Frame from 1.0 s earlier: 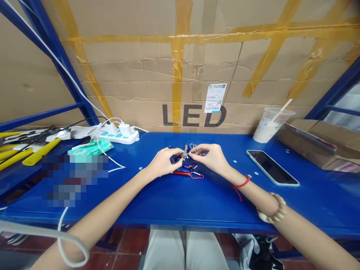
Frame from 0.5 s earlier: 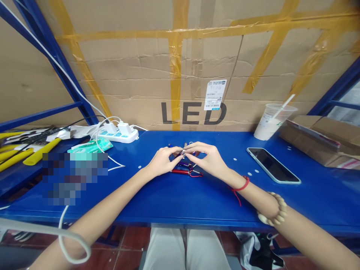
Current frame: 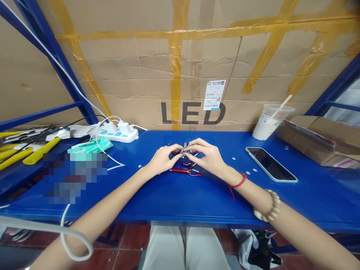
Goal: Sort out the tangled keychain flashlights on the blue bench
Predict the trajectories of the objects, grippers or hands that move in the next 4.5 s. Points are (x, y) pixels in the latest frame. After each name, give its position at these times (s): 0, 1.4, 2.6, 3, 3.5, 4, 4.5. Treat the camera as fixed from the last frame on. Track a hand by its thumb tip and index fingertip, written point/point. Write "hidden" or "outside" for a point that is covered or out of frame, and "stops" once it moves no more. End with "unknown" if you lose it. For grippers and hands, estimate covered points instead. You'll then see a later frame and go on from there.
left hand: (182, 154)/(185, 152) (181, 150)/(185, 149) (181, 152)/(184, 152) (179, 148)/(180, 148) (181, 151)/(184, 150) (177, 147)/(179, 146) (176, 145)/(178, 143)
right hand: (187, 153)/(184, 151) (187, 160)/(188, 158) (186, 153)/(183, 151) (187, 157)/(186, 155) (187, 154)/(188, 154) (184, 158)/(185, 156) (185, 152)/(186, 152)

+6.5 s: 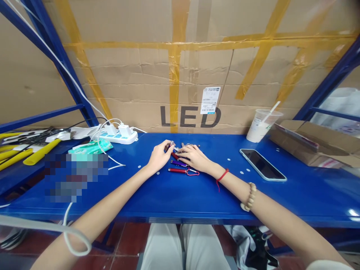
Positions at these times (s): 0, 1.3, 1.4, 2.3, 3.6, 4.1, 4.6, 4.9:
purple keychain flashlight: (168, 147) (174, 153) (173, 152) (178, 157) (180, 160) (178, 160) (176, 153) (174, 151)
left hand: (174, 145)/(175, 146) (181, 152)/(183, 152) (180, 151)/(182, 151) (183, 158)/(187, 156) (185, 159)/(189, 159) (183, 159)/(188, 156) (181, 152)/(184, 150) (180, 150)/(182, 149)
right hand: (180, 158)/(176, 157) (181, 156)/(179, 157) (182, 156)/(182, 157) (185, 153)/(187, 155) (190, 155)/(190, 157) (187, 156)/(189, 159) (191, 145)/(193, 147) (191, 155)/(189, 152)

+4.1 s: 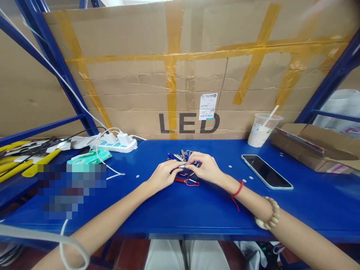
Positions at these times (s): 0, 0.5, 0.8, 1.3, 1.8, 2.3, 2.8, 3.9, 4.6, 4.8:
purple keychain flashlight: (177, 169) (175, 162) (173, 159) (177, 166) (178, 170) (177, 170) (175, 162) (169, 159) (172, 161) (173, 161)
left hand: (181, 168)/(187, 165) (180, 161)/(183, 158) (179, 159)/(181, 157) (185, 166)/(188, 166) (183, 170)/(187, 171) (182, 168)/(187, 168) (183, 161)/(184, 163) (168, 150)/(176, 154) (171, 152)/(179, 157) (172, 152)/(178, 158)
right hand: (186, 165)/(188, 168) (190, 153)/(192, 155) (190, 163)/(188, 160) (188, 163)/(186, 164) (187, 166)/(187, 169) (188, 165)/(187, 167) (193, 158)/(192, 156) (199, 154)/(197, 154) (193, 160)/(193, 159) (190, 157)/(192, 153)

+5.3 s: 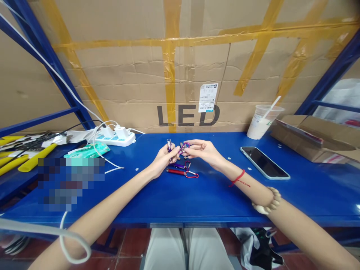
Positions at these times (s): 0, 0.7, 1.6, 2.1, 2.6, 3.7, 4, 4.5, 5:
purple keychain flashlight: (169, 148) (172, 150) (170, 151) (172, 152) (180, 151) (179, 164) (176, 164) stops
red keychain flashlight: (170, 154) (170, 154) (170, 154) (170, 154) (170, 154) (170, 154) (170, 154) (171, 149) (176, 147)
left hand: (182, 147)/(173, 151) (183, 150)/(176, 153) (181, 150)/(172, 153) (182, 152)/(173, 155) (180, 152)/(182, 156) (182, 163)/(183, 163) (168, 153)/(173, 149) (172, 150)/(172, 149) (178, 151)/(179, 142)
right hand: (185, 150)/(182, 143) (184, 153)/(181, 153) (181, 154)/(178, 149) (182, 159)/(178, 161) (186, 147)/(182, 148) (197, 151)/(193, 150) (194, 150)/(189, 147) (187, 159)/(184, 157) (184, 161)/(180, 159)

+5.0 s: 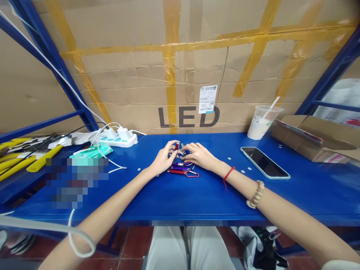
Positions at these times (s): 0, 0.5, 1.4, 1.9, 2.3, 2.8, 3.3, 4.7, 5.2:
left hand: (178, 152)/(180, 143) (180, 152)/(183, 150) (177, 148)/(178, 145) (183, 155)/(182, 150) (183, 157)/(180, 152) (182, 155)/(179, 151) (180, 153)/(181, 152) (175, 148)/(176, 145) (180, 152)/(180, 150)
right hand: (184, 161)/(181, 160) (186, 149)/(185, 149) (187, 151)/(185, 150) (186, 157)/(186, 155) (187, 158)/(188, 156) (186, 157)/(186, 156) (186, 157)/(186, 156) (184, 154)/(182, 154) (183, 153)/(185, 153)

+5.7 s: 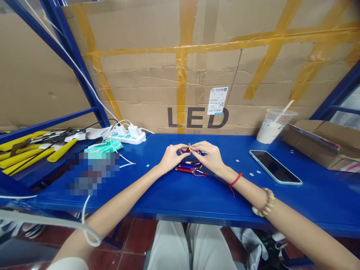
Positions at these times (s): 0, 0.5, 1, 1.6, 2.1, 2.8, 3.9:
red keychain flashlight: (184, 150) (179, 143) (178, 147) (186, 152) (185, 151) (190, 159) (184, 153)
left hand: (190, 154)/(191, 148) (185, 146)/(185, 142) (184, 143)/(187, 143) (195, 150)/(196, 152) (192, 149)/(193, 152) (193, 160)/(194, 161) (191, 153)/(192, 150)
right hand: (192, 150)/(189, 150) (207, 136)/(204, 135) (205, 151)/(206, 151) (200, 144)/(197, 140) (195, 150)/(192, 147) (199, 156)/(197, 162) (201, 142)/(204, 151)

